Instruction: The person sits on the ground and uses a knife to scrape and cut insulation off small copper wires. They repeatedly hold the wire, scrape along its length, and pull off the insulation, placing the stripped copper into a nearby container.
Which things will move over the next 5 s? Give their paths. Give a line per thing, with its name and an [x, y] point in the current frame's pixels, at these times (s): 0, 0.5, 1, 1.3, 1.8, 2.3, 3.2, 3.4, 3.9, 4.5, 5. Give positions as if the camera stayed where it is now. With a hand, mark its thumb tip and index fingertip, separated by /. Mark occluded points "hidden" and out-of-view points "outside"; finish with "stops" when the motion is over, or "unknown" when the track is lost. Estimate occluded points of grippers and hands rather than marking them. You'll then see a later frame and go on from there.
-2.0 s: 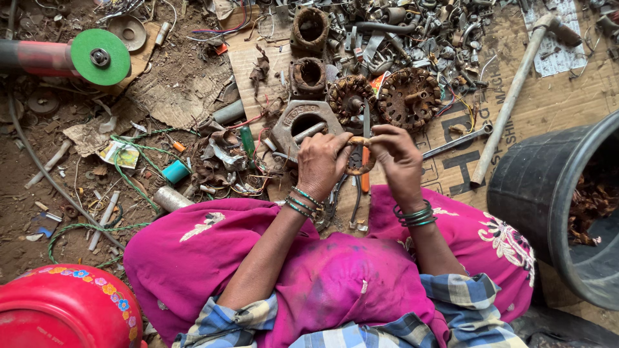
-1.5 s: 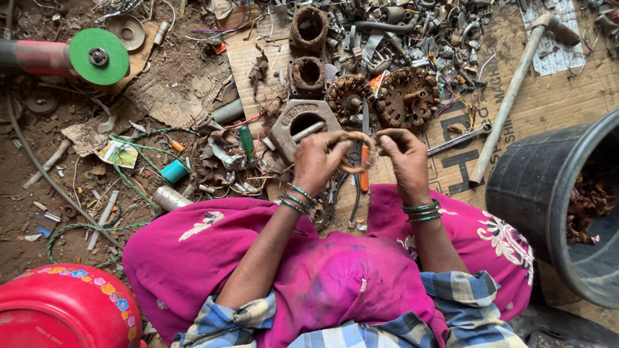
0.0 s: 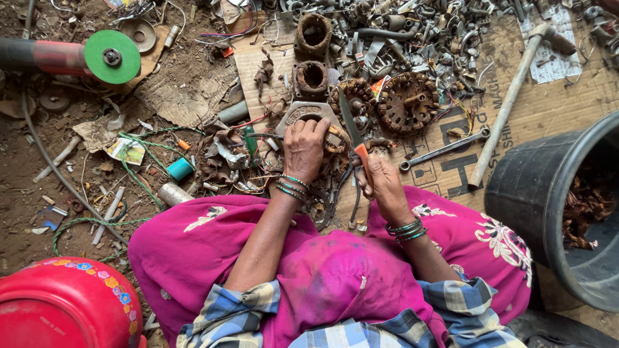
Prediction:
knife with orange handle: [358, 143] [352, 146] [347, 145] [349, 145] [348, 148] [345, 140] [349, 152] [347, 149] [350, 151] [350, 170] [359, 183]
right hand: [373, 157]/[355, 164] [355, 166]/[365, 138] [354, 169]/[352, 137] [357, 175]/[354, 145] [358, 180]/[352, 150] [358, 178]/[352, 146] [362, 186]/[356, 158] [361, 183]/[354, 154] [362, 185]/[355, 156] [366, 198]/[357, 171] [364, 205]/[372, 180]

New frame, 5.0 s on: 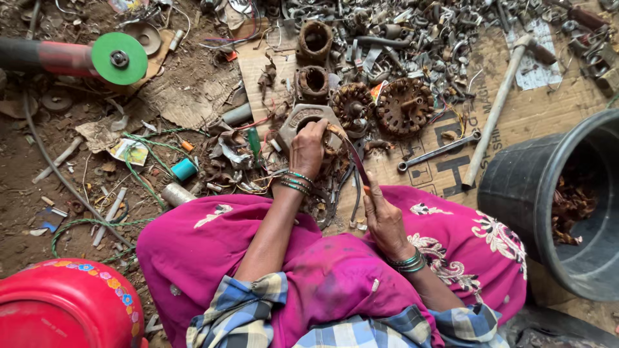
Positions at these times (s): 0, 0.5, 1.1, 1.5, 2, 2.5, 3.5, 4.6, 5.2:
knife with orange handle: [363, 179] [361, 173] [394, 163] [365, 167] [361, 172] [356, 158] [384, 155] [354, 145] [347, 148]
left hand: [315, 133]/[324, 121] [319, 132]/[325, 122] [318, 134]/[326, 122] [318, 133]/[324, 123] [326, 133]/[329, 123] [326, 137]/[330, 125] [320, 134]/[322, 122] [320, 139]/[318, 132] [314, 136]/[319, 127]
right hand: [367, 201]/[375, 175] [365, 197]/[371, 170] [393, 174]/[394, 154] [366, 178]/[367, 168] [365, 196]/[373, 168] [359, 178]/[360, 148] [387, 170]/[392, 150] [358, 160]/[362, 141] [349, 164]/[353, 139]

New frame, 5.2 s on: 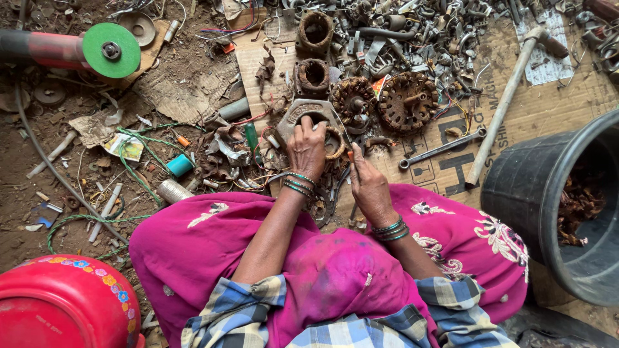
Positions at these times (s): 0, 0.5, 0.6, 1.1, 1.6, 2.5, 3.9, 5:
ring-shaped copper wire coil: [331, 143] [331, 143] [332, 142] [333, 145] [332, 143] [336, 129] [384, 140] [336, 124]
knife with orange handle: [349, 150] [351, 146] [352, 147] [351, 148] [354, 152] [374, 182] [374, 182] [369, 189]
left hand: [316, 136]/[321, 127] [317, 134]/[324, 126] [317, 134]/[324, 124] [318, 133]/[325, 125] [320, 134]/[325, 127] [328, 121]/[325, 113] [380, 156]/[382, 153] [332, 133]/[328, 117]
right hand: [351, 166]/[356, 140] [352, 161]/[354, 135] [351, 161]/[353, 135] [352, 163]/[353, 141] [355, 164]/[351, 148] [377, 188]/[378, 179] [395, 133]/[383, 127] [363, 185]/[375, 187]

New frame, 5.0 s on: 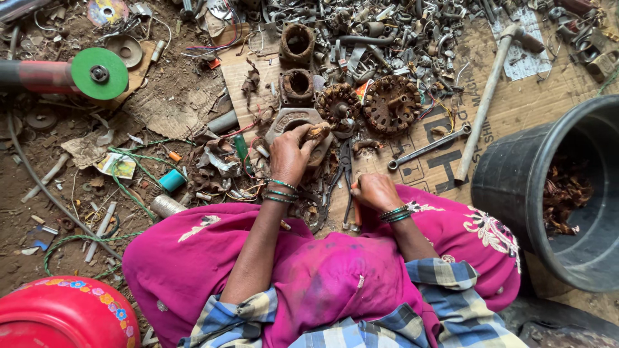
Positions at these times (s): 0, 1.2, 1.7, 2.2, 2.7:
ring-shaped copper wire coil: [317, 131] [302, 116] stops
knife with orange handle: [357, 193] [390, 166] stops
dark metal pliers: [341, 177] [341, 177] [345, 181] [352, 181] [360, 173]
left hand: [314, 140]/[309, 126] [296, 128]/[290, 108] [298, 127]/[291, 113] stops
right hand: [352, 190]/[364, 191] [327, 196]/[356, 170] [345, 183]/[349, 188] [361, 190]/[358, 191] [356, 207]/[361, 196]

